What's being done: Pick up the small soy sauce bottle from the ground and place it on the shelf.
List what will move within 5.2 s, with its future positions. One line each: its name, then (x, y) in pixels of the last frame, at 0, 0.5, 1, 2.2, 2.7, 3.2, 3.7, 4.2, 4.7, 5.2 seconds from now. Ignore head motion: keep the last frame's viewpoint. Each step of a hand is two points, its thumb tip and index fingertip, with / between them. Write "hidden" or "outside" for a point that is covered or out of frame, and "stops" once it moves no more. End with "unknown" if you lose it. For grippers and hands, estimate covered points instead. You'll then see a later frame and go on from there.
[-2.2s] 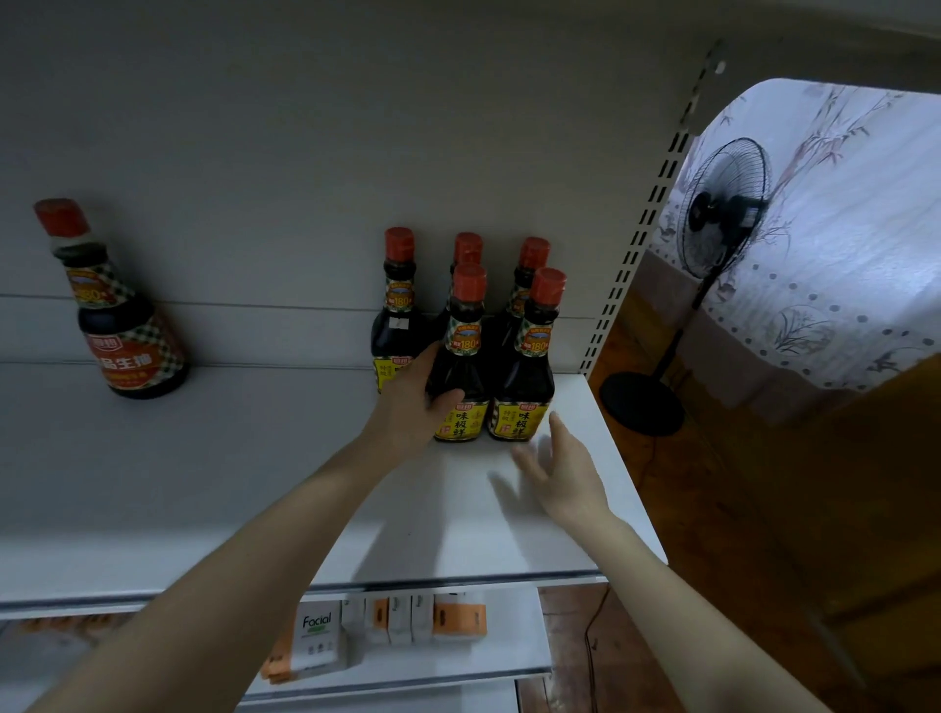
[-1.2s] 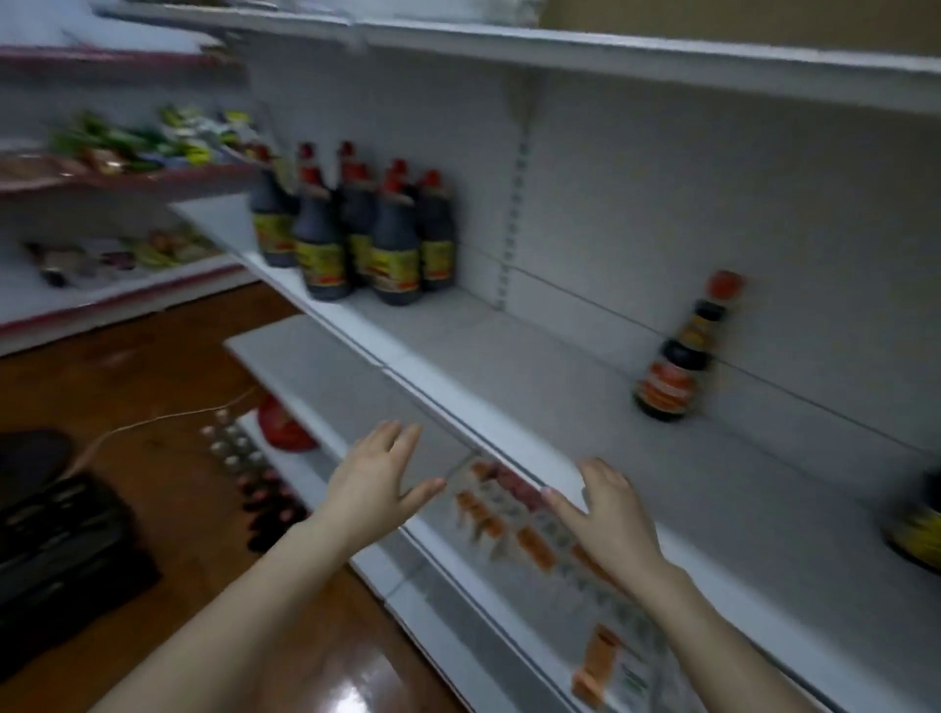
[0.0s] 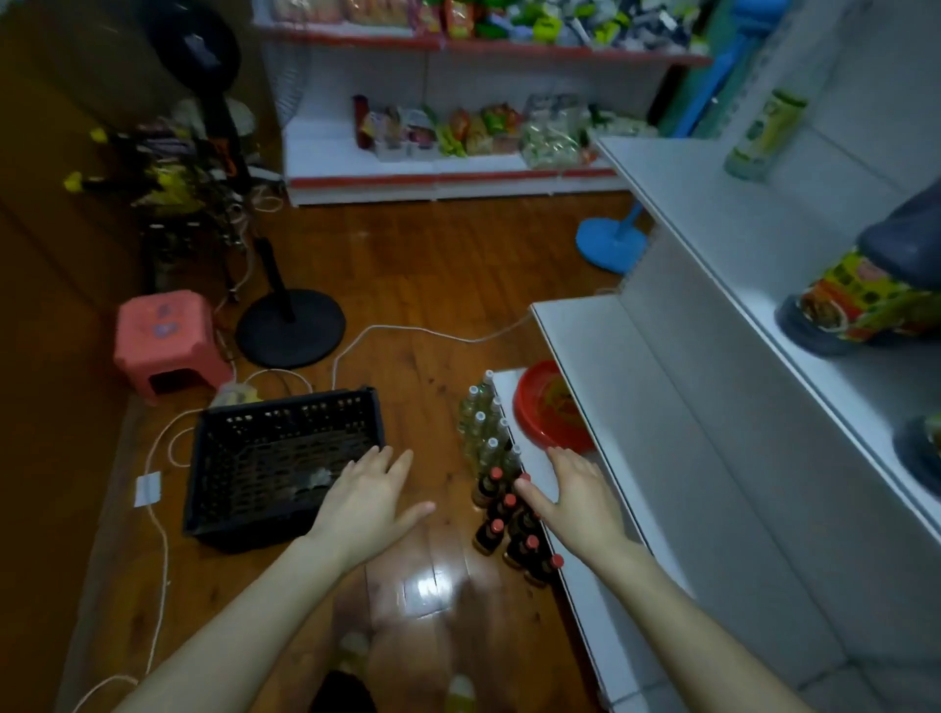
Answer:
small soy sauce bottle with yellow label: (490, 537) (490, 537) (490, 537) (494, 529) (473, 559) (497, 551) (651, 588) hidden hidden hidden
small soy sauce bottle with yellow label: (544, 570) (544, 570) (544, 570) (551, 574) (521, 610) (576, 647) outside hidden hidden hidden
left hand: (438, 498)/(410, 437) (463, 510)/(464, 470) (469, 557)/(472, 520) (490, 554)/(494, 518) (466, 588)/(475, 549) (491, 594)/(502, 544) (630, 674)/(678, 591) unknown
right hand: (518, 475)/(541, 450) (537, 576)/(575, 576) (510, 607)/(542, 607) (522, 574)/(555, 579) (495, 604)/(530, 606) unknown

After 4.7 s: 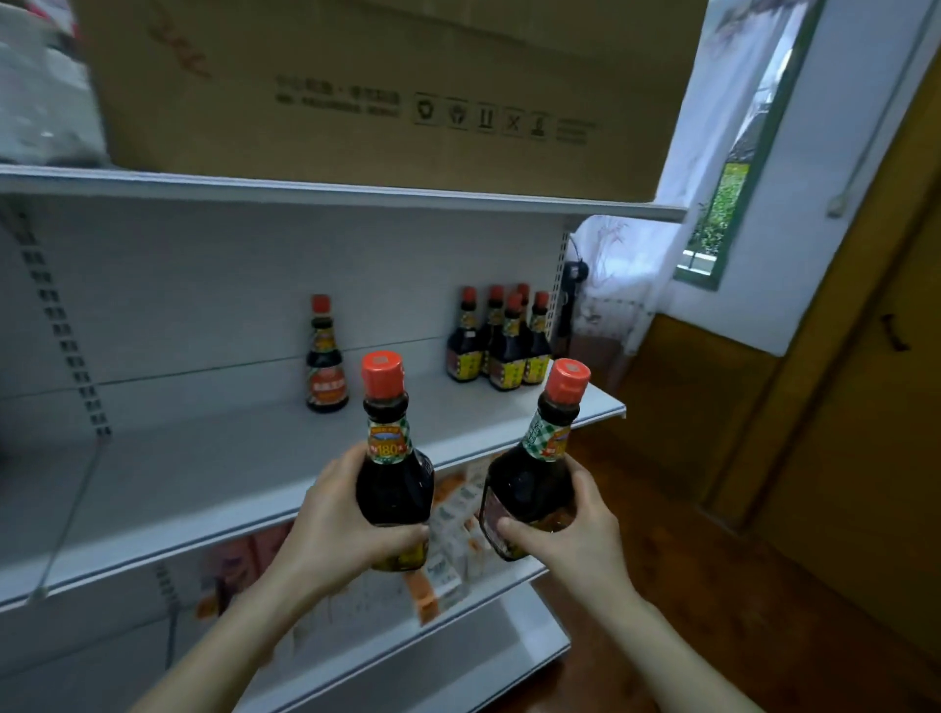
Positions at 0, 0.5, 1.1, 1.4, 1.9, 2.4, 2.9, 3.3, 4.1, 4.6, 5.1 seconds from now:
small soy sauce bottle with yellow label: (393, 473) (445, 372) (477, 366) (482, 367) (478, 353) stops
small soy sauce bottle with yellow label: (532, 470) (544, 380) (544, 357) (553, 361) stops
left hand: (430, 530)/(404, 456) (463, 410)/(453, 362) (495, 389)/(477, 358) (501, 385)/(475, 358) (504, 380)/(458, 353) (500, 378)/(461, 352) (502, 377)/(461, 354) (501, 377)/(462, 352) (501, 378)/(465, 358) (456, 440)/(423, 423) (365, 493)/(307, 474)
right hand: (500, 524)/(544, 450) (519, 409)/(551, 369) (535, 379)/(548, 346) (545, 381)/(554, 352) (545, 381)/(556, 352) (545, 381)/(559, 348) (545, 382)/(563, 355) (550, 393)/(561, 375) (549, 392)/(556, 374) (548, 397)/(556, 395) (463, 437)/(475, 419)

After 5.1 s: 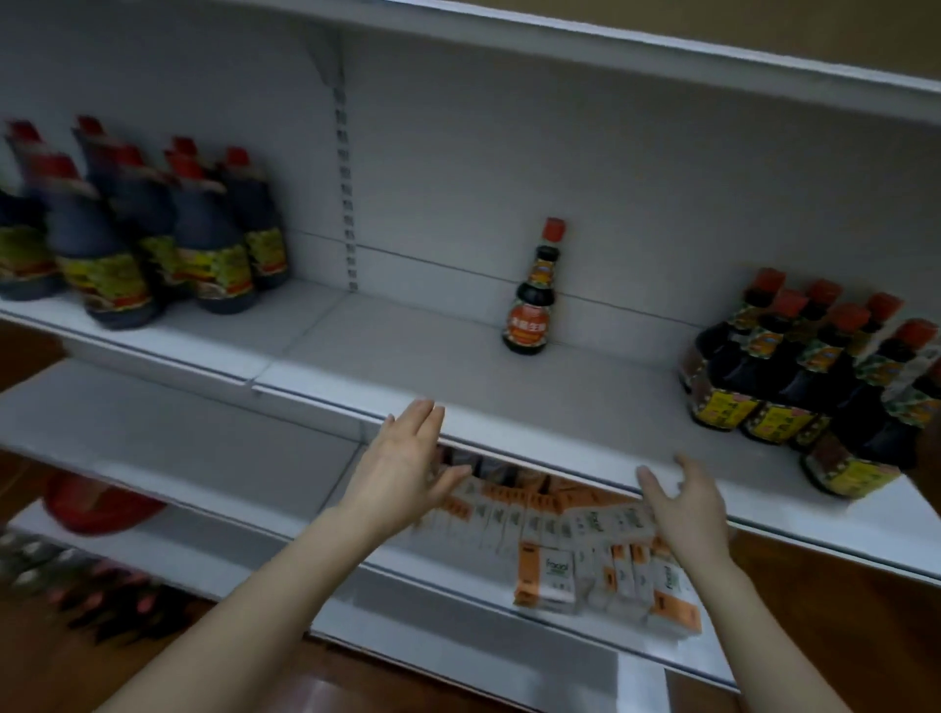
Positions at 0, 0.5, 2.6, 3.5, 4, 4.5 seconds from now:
small soy sauce bottle with yellow label: hidden hidden (98, 620) (116, 631) (31, 633) outside
small soy sauce bottle with yellow label: hidden hidden (149, 624) (162, 629) (115, 636) outside
left hand: (473, 464)/(435, 407) (17, 541)/outside (90, 654)/(76, 628) (126, 649)/(112, 618) (45, 667)/(41, 628) outside
right hand: (640, 468)/(673, 454) (182, 467)/(221, 428) (138, 654)/(183, 621) (143, 651)/(178, 619) (86, 666)/(137, 631) outside/(46, 588)

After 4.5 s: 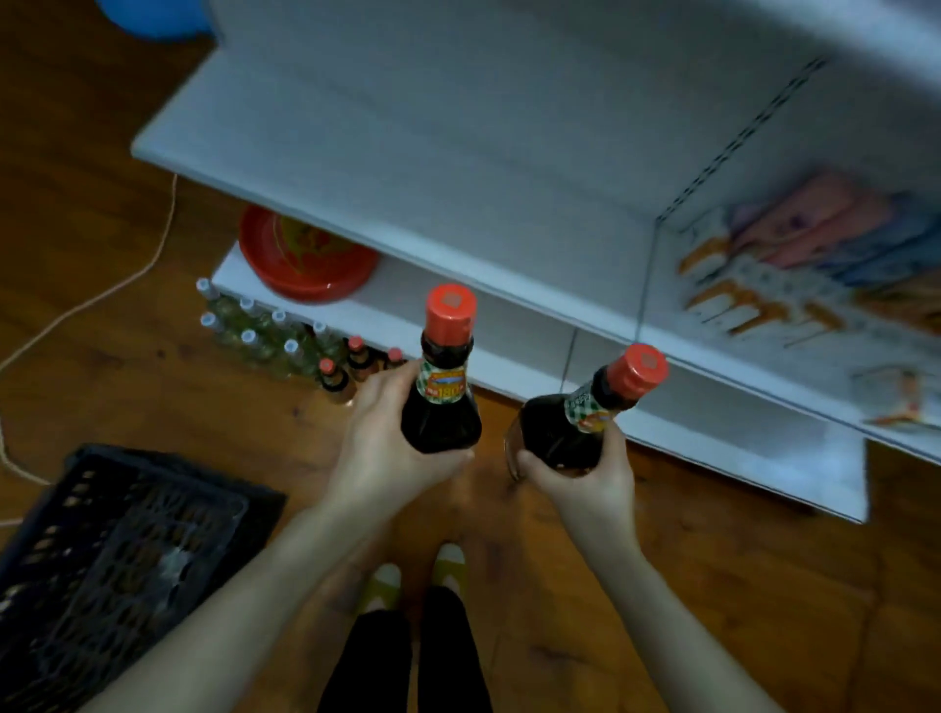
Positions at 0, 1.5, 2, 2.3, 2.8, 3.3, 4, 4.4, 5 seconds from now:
small soy sauce bottle with yellow label: (441, 385) outside outside outside outside outside outside outside outside
small soy sauce bottle with yellow label: (576, 419) outside outside outside outside outside outside outside outside
left hand: (478, 449)/(440, 353) outside outside outside outside outside outside outside outside
right hand: (518, 452)/(569, 405) outside outside outside outside outside outside outside outside

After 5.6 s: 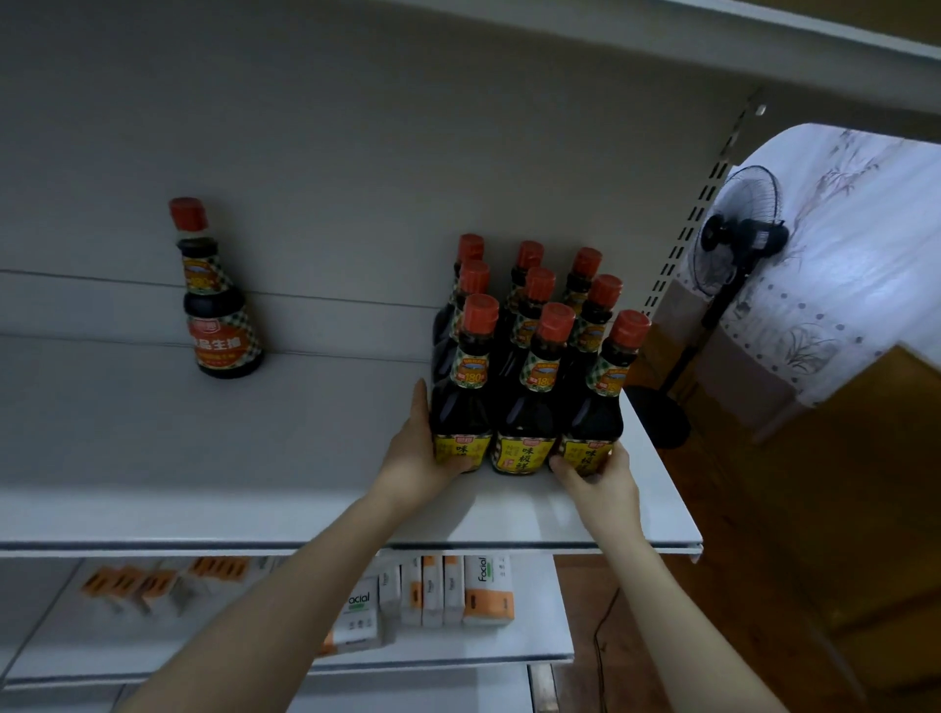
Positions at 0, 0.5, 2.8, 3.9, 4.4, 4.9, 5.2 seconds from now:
left hand: (477, 452)/(423, 374) (153, 603)/(137, 535) outside outside outside outside outside
right hand: (553, 460)/(589, 442) (341, 517)/(399, 467) outside outside unknown

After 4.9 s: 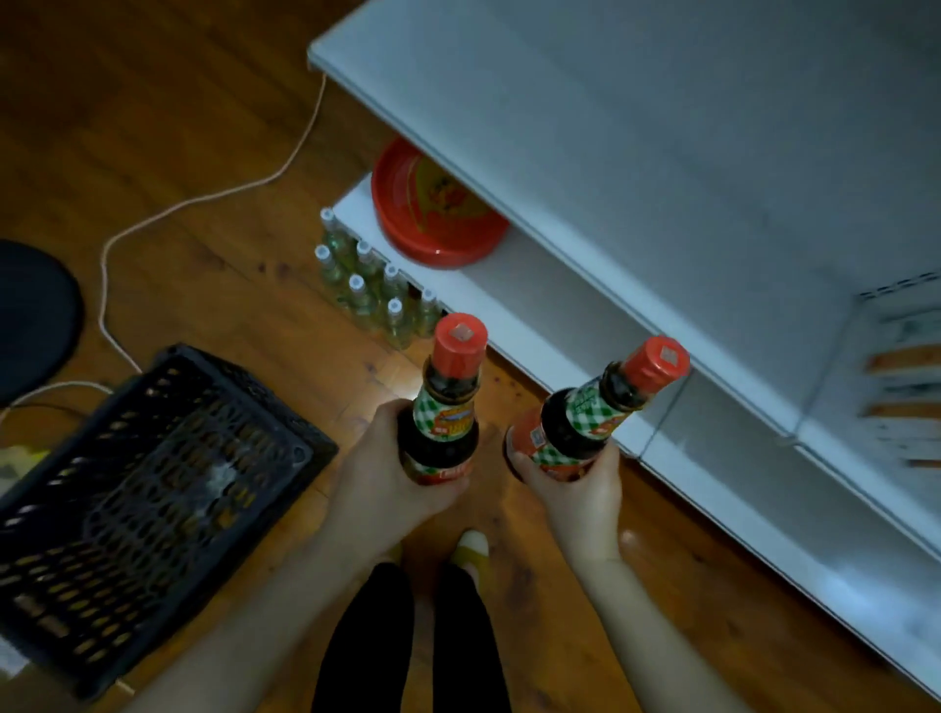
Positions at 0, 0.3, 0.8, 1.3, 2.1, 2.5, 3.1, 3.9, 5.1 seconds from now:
small soy sauce bottle with red label: (443, 412) (510, 407) hidden hidden hidden outside outside outside outside
small soy sauce bottle with red label: (585, 416) (789, 449) hidden hidden hidden outside outside outside outside
left hand: (476, 481)/(430, 397) (549, 562)/(476, 360) unknown
right hand: (513, 454)/(569, 416) (629, 521)/(741, 446) unknown

